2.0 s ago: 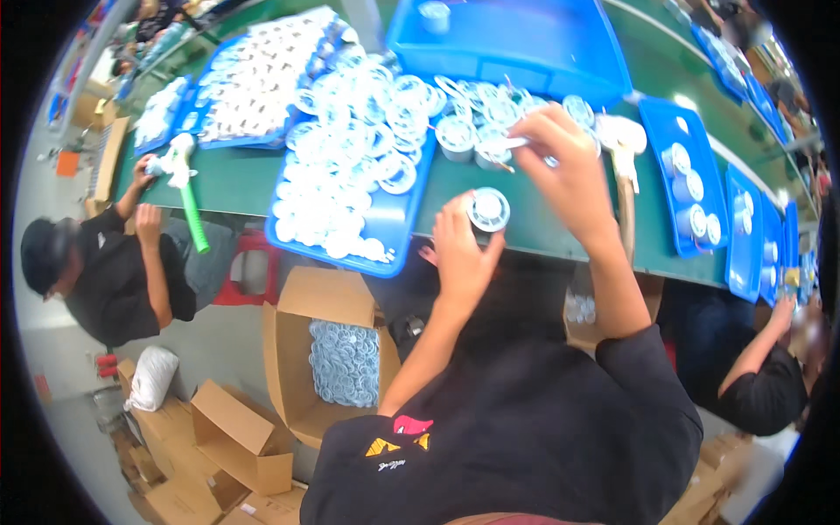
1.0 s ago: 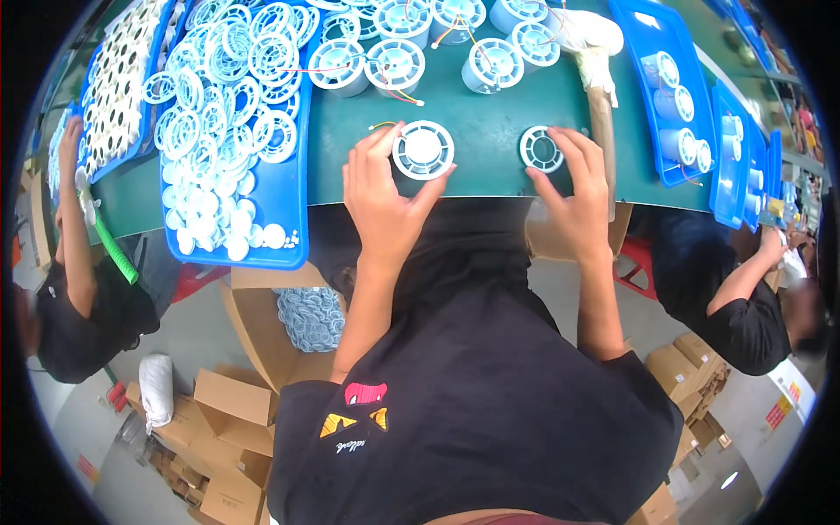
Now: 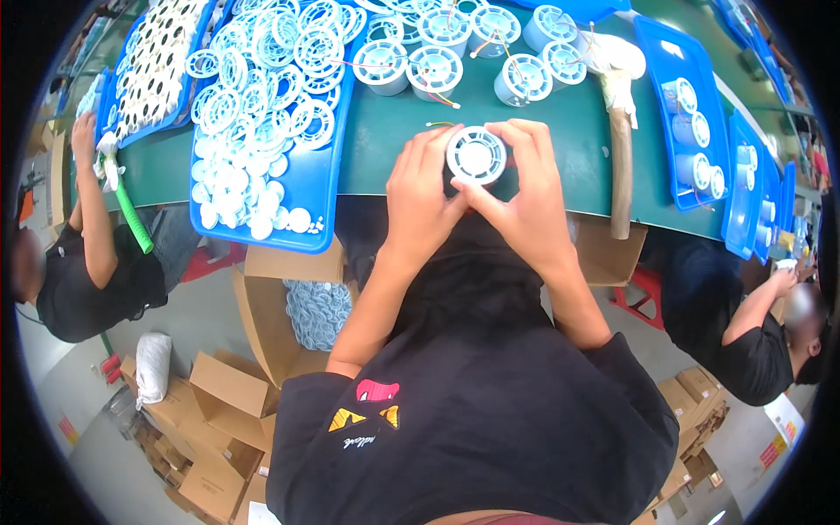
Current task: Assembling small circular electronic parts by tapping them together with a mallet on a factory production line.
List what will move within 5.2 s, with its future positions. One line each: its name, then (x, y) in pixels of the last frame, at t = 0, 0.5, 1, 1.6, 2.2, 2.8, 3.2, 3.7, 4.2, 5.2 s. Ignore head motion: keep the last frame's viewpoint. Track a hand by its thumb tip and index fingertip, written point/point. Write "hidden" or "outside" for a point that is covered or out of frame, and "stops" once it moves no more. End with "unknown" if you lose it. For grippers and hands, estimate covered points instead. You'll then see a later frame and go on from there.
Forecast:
wooden mallet with white wrapped head: (617, 100) (617, 100) (617, 100) (646, 110) (648, 202) (639, 188) (636, 192) (647, 178) (647, 148) (639, 143)
round pale blue housing with wire: (475, 157) (505, 159) (505, 160) (522, 157) (530, 157) (534, 156) (534, 155) (540, 157) (548, 156) (740, 153)
pale blue slotted plastic ring: (476, 155) (506, 157) (505, 156) (525, 154) (533, 155) (537, 154) (537, 153) (543, 155) (553, 155) (743, 153)
left hand: (479, 179)/(457, 134) (500, 182)/(489, 132) (511, 186)/(493, 126) (529, 181)/(524, 119) (535, 194)/(540, 121) (536, 183)/(524, 102) (543, 179)/(528, 99) (553, 181)/(537, 98) (553, 180)/(542, 101) (537, 141)/(498, 91)
right hand: (464, 184)/(491, 127) (490, 183)/(520, 133) (492, 182)/(522, 135) (633, 141)/(638, 137) (612, 199)/(619, 182) (619, 198)/(626, 178) (618, 197)/(624, 178) (632, 178)/(640, 164) (644, 160)/(658, 146) (728, 137)/(755, 147)

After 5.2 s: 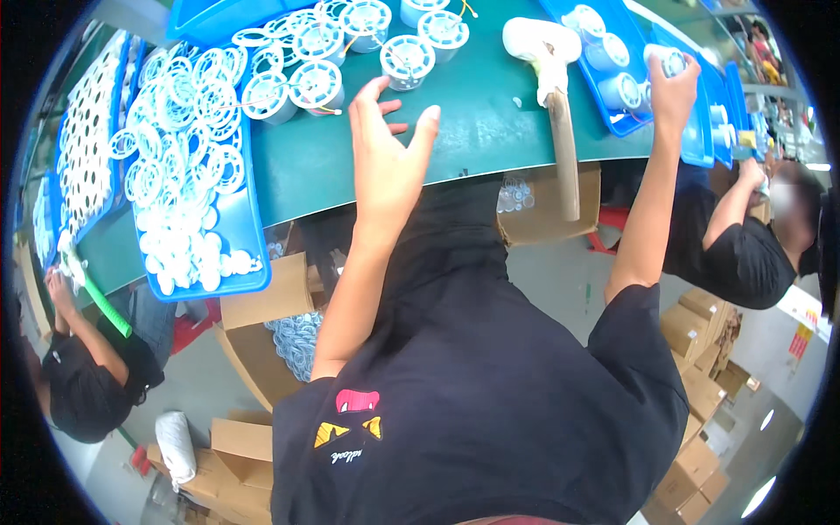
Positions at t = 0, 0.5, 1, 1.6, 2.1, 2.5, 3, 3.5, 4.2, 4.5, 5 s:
round pale blue housing with wire: (668, 63) (635, 66) stops
round pale blue housing with wire: (407, 60) (435, 102) (417, 128) (414, 123) (411, 126) (417, 128) (412, 131) (414, 133) (416, 139) (406, 136) (413, 139)
pale blue slotted plastic ring: (672, 62) (638, 65) stops
pale blue slotted plastic ring: hidden hidden hidden hidden hidden hidden hidden hidden (365, 37) (463, 130) (462, 125)
small white round cap: hidden hidden hidden hidden hidden hidden (429, 123) (418, 128) (419, 133) (408, 132) (417, 135)
left hand: (438, 114)/(388, 79) (441, 132)/(427, 72) (429, 163)/(420, 110) (437, 151)/(392, 102) (428, 147)/(387, 106) (434, 150)/(393, 109) (424, 158)/(396, 108) (426, 158)/(394, 110) (429, 159)/(396, 118) (421, 160)/(388, 115) (427, 163)/(397, 118)
right hand: (650, 51)/(684, 52) (479, 121)/(473, 65) (417, 154)/(446, 65) (396, 166)/(405, 100) (245, 261)/(238, 253) (253, 264)/(235, 253) (434, 143)/(433, 128) (347, 81)/(348, 61) (361, 75)/(383, 52) (469, 163)/(470, 145) (456, 152)/(471, 103)

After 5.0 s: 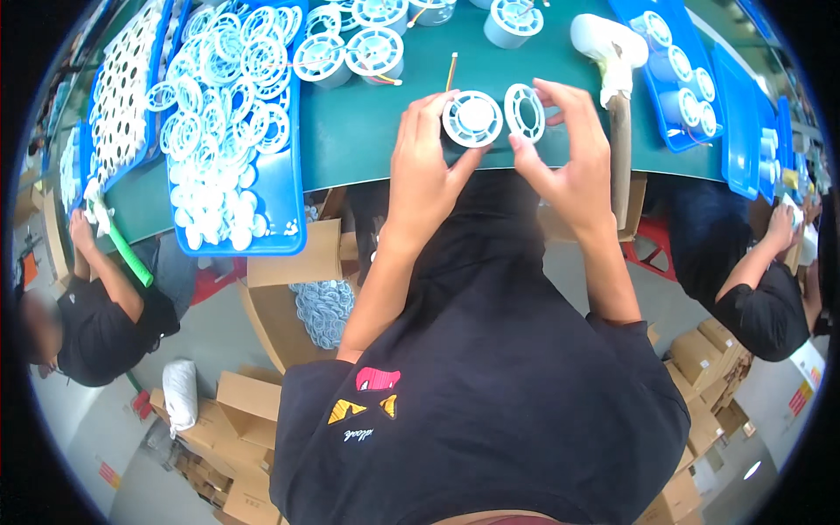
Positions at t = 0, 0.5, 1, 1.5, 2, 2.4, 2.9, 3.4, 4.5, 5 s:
wooden mallet with white wrapped head: (616, 84) (616, 84) (616, 84) (616, 84) (616, 84) (616, 84) (673, 123) (619, 158) (581, 122) (570, 111)
round pale blue housing with wire: (471, 119) (473, 121) (478, 114) (477, 117) (478, 117) (474, 114) (487, 118) (490, 117) stops
pale blue slotted plastic ring: (524, 113) (473, 118) (480, 112) (477, 116) (478, 114) (475, 112) (489, 115) (492, 114) stops
small white round cap: (475, 115) (474, 119) (481, 111) (478, 116) (479, 114) (475, 112) (489, 115) (494, 114) stops
right hand: (514, 139)/(535, 91) (474, 152)/(470, 94) (480, 140)/(480, 81) (477, 147)/(476, 87) (477, 146)/(474, 91) (530, 111)/(530, 62) (652, 133)/(677, 105) (568, 157)/(574, 128) (559, 122)/(563, 105) (544, 124)/(547, 106)

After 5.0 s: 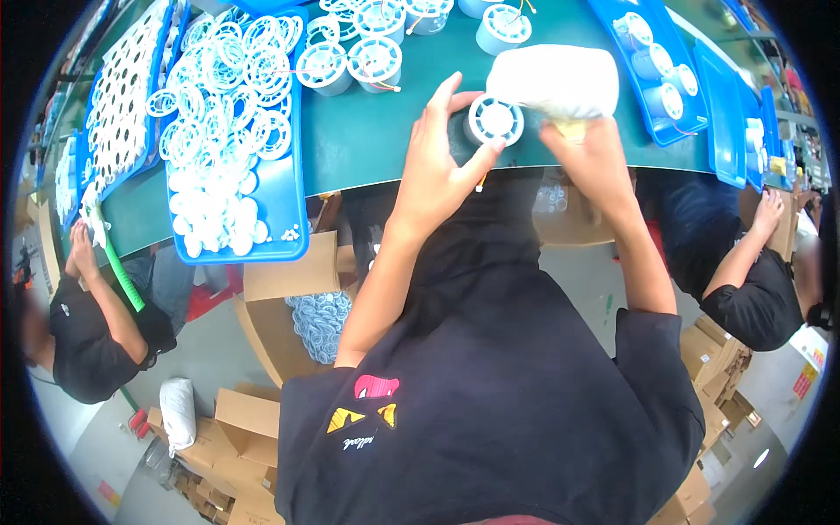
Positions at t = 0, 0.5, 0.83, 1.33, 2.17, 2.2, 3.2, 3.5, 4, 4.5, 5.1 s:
wooden mallet with white wrapped head: (564, 112) (594, 89) stops
round pale blue housing with wire: (493, 122) (493, 123) (521, 101) (663, 41) hidden hidden hidden hidden hidden hidden hidden
round pale blue housing with wire: (375, 63) (375, 63) (414, 90) (418, 100) (425, 125) (424, 125) (433, 120) (430, 119) (426, 125) (433, 119) (436, 118)
pale blue slotted plastic ring: (496, 119) (494, 121) (537, 99) (665, 38) hidden hidden hidden hidden hidden hidden hidden
small white round cap: (496, 119) (494, 121) (537, 99) (665, 38) hidden hidden hidden hidden hidden hidden hidden
small white round cap: hidden hidden hidden hidden hidden hidden hidden hidden (418, 105) (434, 115) (434, 117)
left hand: (496, 146)/(457, 77) (429, 75)/(347, 59) (447, 108)/(381, 65) (441, 150)/(390, 132) (437, 162)/(415, 95) (437, 162)/(413, 94) (458, 142)/(409, 93) (456, 137)/(405, 94) (447, 138)/(403, 102) (450, 137)/(408, 101) (448, 132)/(410, 99)
right hand: (539, 127)/(542, 111) (575, 91)/(599, 83) (524, 114)/(546, 58) (653, 37)/(671, 33) (431, 151)/(418, 94) (431, 152)/(417, 94) (284, 211)/(269, 195) (267, 217)/(259, 195) (420, 107)/(420, 95) (442, 109)/(426, 98) (431, 127)/(429, 101)

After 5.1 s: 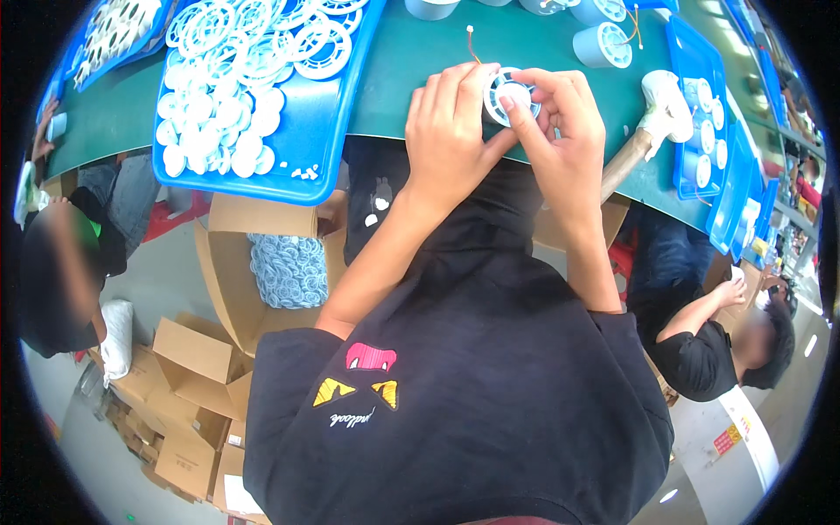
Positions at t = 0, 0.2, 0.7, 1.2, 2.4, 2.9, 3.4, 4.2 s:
wooden mallet with white wrapped head: (652, 134) (652, 134) (652, 134) (652, 134) (652, 134) (652, 134) (652, 134) (642, 165)
pale blue slotted plastic ring: hidden hidden hidden (569, 117) (516, 101) (517, 103) (514, 101) (521, 103)
left hand: (512, 115)/(493, 68) (507, 113)/(489, 68) (511, 126)/(496, 85) (511, 134)/(496, 77) (500, 133)/(505, 74) (521, 133)/(497, 65) (518, 132)/(515, 67) (530, 137)/(518, 73)
right hand: (507, 106)/(516, 80) (483, 74)/(484, 45) (297, 59)/(297, 36) (586, 151)/(581, 125) (511, 133)/(536, 74) (508, 133)/(534, 79) (613, 107)/(647, 111) (625, 169)/(628, 158)

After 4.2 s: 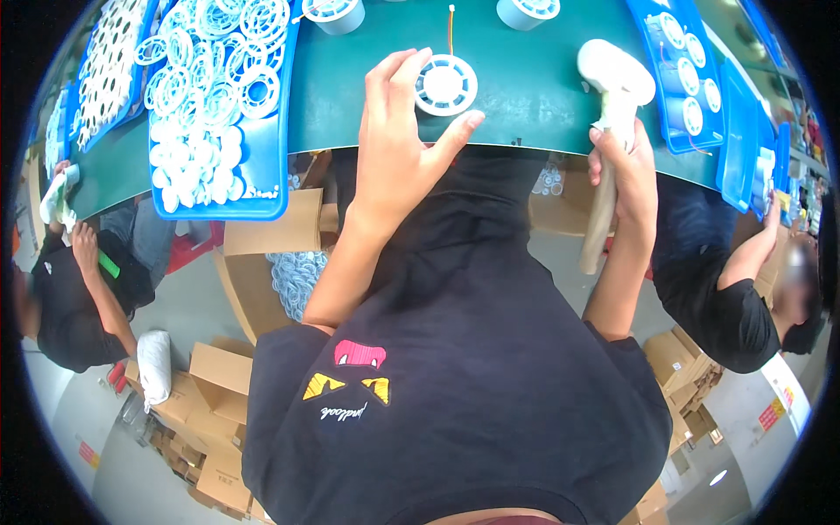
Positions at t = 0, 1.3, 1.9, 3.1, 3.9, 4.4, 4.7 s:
wooden mallet with white wrapped head: (616, 121) (542, 73) (542, 58) (585, 72) (582, 90) stops
round pale blue housing with wire: (445, 87) (431, 89) (432, 80) (441, 78) (501, 90) (686, 86) (687, 83)
pale blue slotted plastic ring: (445, 84) (431, 87) (432, 78) (443, 76) (509, 75) (692, 87) (689, 83)
small white round cap: (445, 84) (432, 87) (432, 78) (443, 76) (645, 76) (692, 87) (689, 83)
left hand: (467, 116)/(430, 56) (466, 105)/(401, 37) (483, 99)/(416, 27) (469, 115)/(436, 26) (531, 115)/(487, 50) (519, 68)/outside (534, 43)/outside
right hand: (597, 129)/(604, 118) (518, 94)/(540, 80) (521, 75)/(530, 65) (566, 118)/(569, 107) (541, 105)/(552, 51) (672, 80)/(704, 78) (669, 72)/(700, 71)

